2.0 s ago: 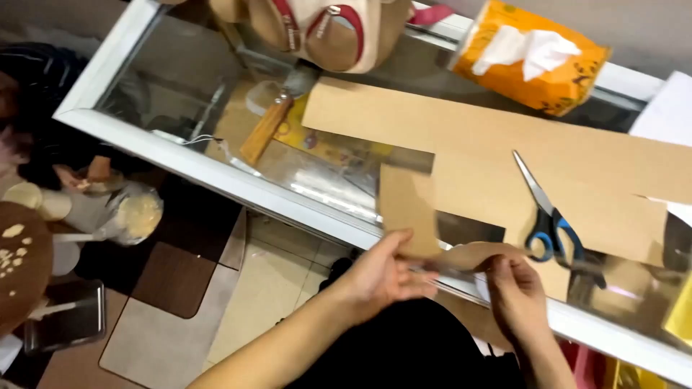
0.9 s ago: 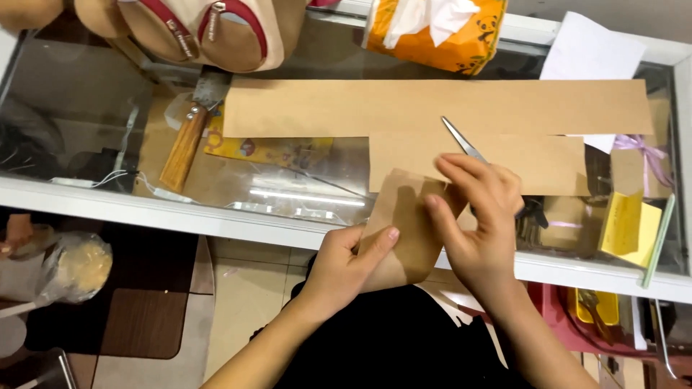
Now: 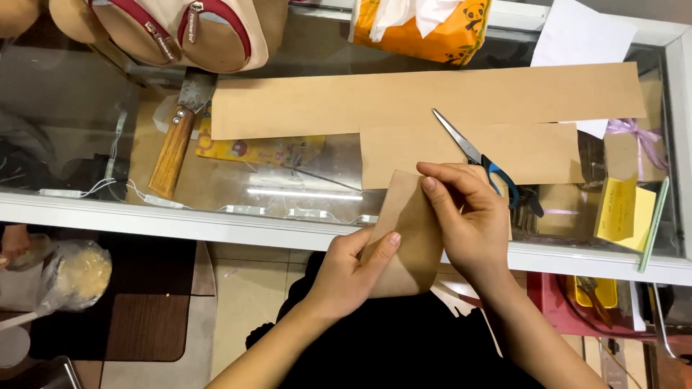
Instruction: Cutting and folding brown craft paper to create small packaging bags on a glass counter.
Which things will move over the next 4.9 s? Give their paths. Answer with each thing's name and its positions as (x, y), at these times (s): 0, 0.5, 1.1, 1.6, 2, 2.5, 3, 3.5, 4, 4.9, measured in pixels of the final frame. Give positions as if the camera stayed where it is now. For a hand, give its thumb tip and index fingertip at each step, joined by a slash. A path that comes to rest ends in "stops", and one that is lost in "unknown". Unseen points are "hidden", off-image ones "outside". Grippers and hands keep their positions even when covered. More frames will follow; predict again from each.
short brown paper strip: (409, 236) (407, 245) (409, 228) (374, 170) (364, 166) (355, 165) (355, 167) (341, 166) (374, 164) (377, 164)
left hand: (401, 234)/(387, 267) (398, 233)/(393, 264) (360, 236)/(361, 232) (360, 154)/(358, 116) (377, 176)/(374, 141) (320, 158)/(319, 124) (321, 189)/(309, 133) (317, 200)/(307, 131) (315, 200)/(297, 123) (314, 197)/(297, 125)
right hand: (426, 178)/(421, 164) (419, 186)/(418, 173) (459, 180)/(460, 172) (411, 164)/(413, 163) (412, 161)/(414, 161) (412, 161)/(414, 161) (410, 161)/(413, 161) (349, 168)/(355, 164) (301, 147)/(319, 148) (304, 135)/(323, 136)

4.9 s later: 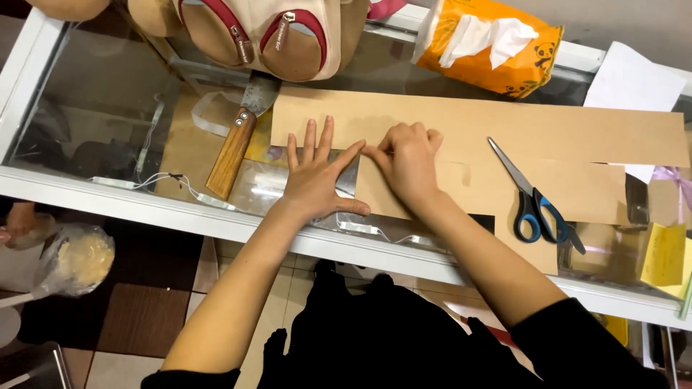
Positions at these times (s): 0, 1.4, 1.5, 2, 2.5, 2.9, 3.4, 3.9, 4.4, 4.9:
short brown paper strip: (439, 188) (418, 203) (416, 202) (470, 193) (466, 215) (454, 226) (475, 231) (454, 150) (462, 150) (434, 152)
blue and black scissors: (530, 197) (530, 197) (530, 197) (530, 197) (530, 197) (529, 198) (535, 200) (535, 258) (478, 237) (468, 225)
left hand: (374, 215)/(362, 141) (413, 238)/(397, 199) (425, 251)/(409, 202) (451, 229)/(462, 220) (441, 226)/(418, 231) (403, 202)/(379, 185) (445, 227)/(430, 225) (435, 179)/(433, 183) (451, 174)/(454, 179) (432, 183)/(409, 166)
right hand: (365, 151)/(385, 154) (457, 221)/(468, 208) (458, 215)/(457, 215) (497, 210)/(492, 220) (544, 231)/(551, 218) (525, 231)/(543, 210) (554, 232)/(568, 205) (545, 302)/(528, 283) (512, 264)/(476, 253) (496, 252)/(462, 241)

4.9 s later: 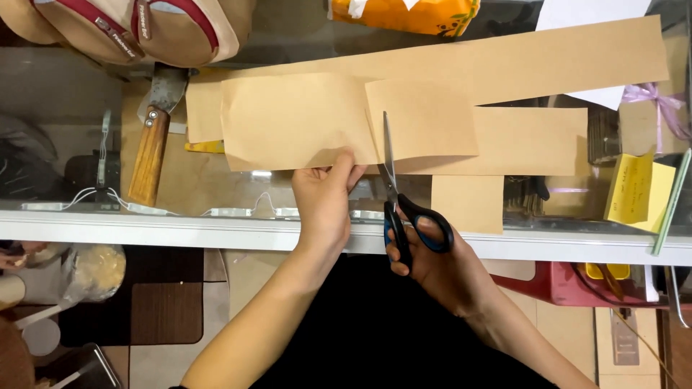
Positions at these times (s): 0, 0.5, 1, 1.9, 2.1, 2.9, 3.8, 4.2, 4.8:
short brown paper strip: (355, 121) (355, 124) (357, 122) (356, 120) (356, 120) (358, 122) (369, 134) (352, 136) (321, 150)
blue and black scissors: (394, 197) (392, 198) (393, 197) (391, 197) (391, 196) (392, 199) (399, 179) (397, 182) (399, 186)
left hand: (354, 156)/(334, 139) (356, 157)/(333, 143) (356, 155)/(333, 142) (354, 154)/(334, 140) (353, 152)/(332, 138) (350, 147)/(351, 151) (362, 160)/(347, 186) (360, 162)/(345, 189) (364, 179)/(345, 166)
right hand: (416, 224)/(388, 214) (412, 223)/(384, 212) (411, 223)/(385, 211) (403, 223)/(398, 233) (403, 224)/(398, 230) (405, 229)/(397, 231) (405, 200)/(398, 213) (401, 209)/(403, 215) (396, 197)/(388, 213)

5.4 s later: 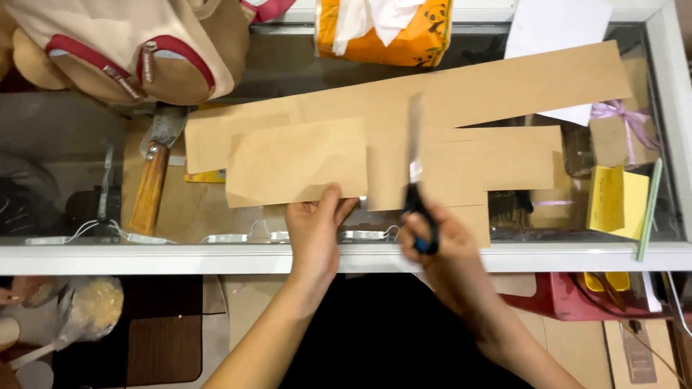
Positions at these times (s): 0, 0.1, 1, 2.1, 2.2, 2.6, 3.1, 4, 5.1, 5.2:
short brown paper strip: (298, 163) (311, 161) (435, 171) (427, 172) (448, 160) (434, 199) (428, 221) (436, 182) stops
medium brown paper strip: (514, 159) (514, 159) (514, 159) (362, 168) (363, 159) (355, 130) (321, 121) (252, 173) (341, 187) (347, 189)
blue and black scissors: (414, 189) (471, 169) (563, 167) (487, 160) stops
left hand: (342, 185)/(324, 174) (351, 190)/(336, 181) (360, 175)/(352, 151) (370, 147)/(362, 141) (350, 134)/(348, 128) (275, 98)/(258, 93) (200, 92)/(176, 98) (179, 170)/(197, 154) (290, 188)/(309, 178) (291, 193)/(309, 183)
right hand: (406, 215)/(409, 203) (451, 201)/(464, 183) (539, 194)/(546, 178) (466, 170)/(495, 149) (487, 167)/(508, 146) (479, 194)/(481, 168) (472, 184)/(457, 173) (333, 211)/(338, 162) (374, 213)/(343, 190) (363, 213)/(336, 195)

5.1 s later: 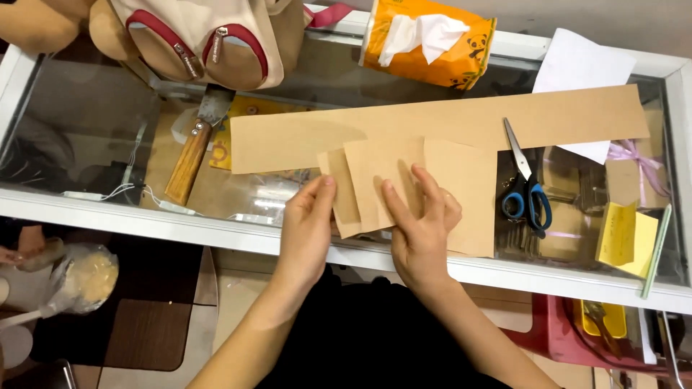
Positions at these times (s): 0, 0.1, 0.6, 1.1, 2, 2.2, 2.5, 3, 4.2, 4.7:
medium brown paper strip: (373, 186) (378, 188) (379, 189) (378, 190) (344, 175) stops
left hand: (332, 176)/(347, 171) (333, 180)/(348, 175) (334, 187)/(346, 178) (332, 192)/(341, 185) (294, 175)/(302, 174) (298, 176)/(298, 174) (292, 174)/(290, 167) (293, 172)/(284, 158) (290, 175)/(283, 155) (293, 176)/(289, 160)
right hand: (405, 212)/(383, 183) (396, 210)/(376, 188) (374, 215)/(355, 197) (366, 219)/(348, 198) (317, 204)/(306, 178) (311, 204)/(307, 176) (317, 199)/(314, 172) (318, 197)/(314, 171) (362, 185)/(374, 153) (369, 182)/(375, 156)

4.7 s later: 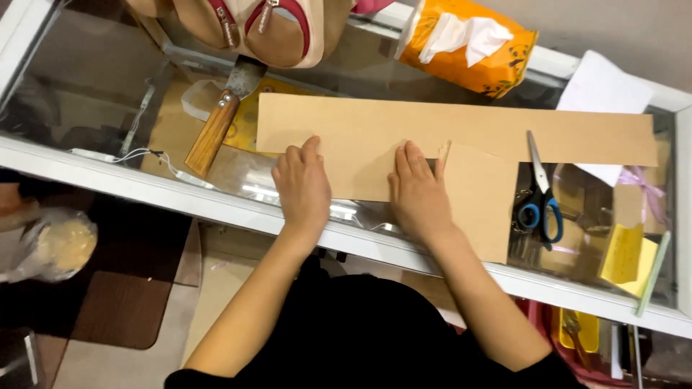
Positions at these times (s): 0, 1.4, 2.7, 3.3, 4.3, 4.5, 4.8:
medium brown paper strip: (368, 168) (362, 169) (364, 163) (365, 167) (401, 167) (433, 194) (423, 180)
left hand: (317, 160)/(315, 143) (418, 225)/(418, 199) (405, 187)/(415, 163) (349, 157)/(328, 139) (345, 157)/(347, 161) (358, 166)/(359, 179) (347, 177)/(356, 153)
right hand: (392, 175)/(399, 150) (415, 157)/(428, 154) (418, 189)/(430, 195) (453, 202)/(461, 201) (448, 231)/(435, 227) (444, 229)/(415, 223) (441, 226)/(396, 225)

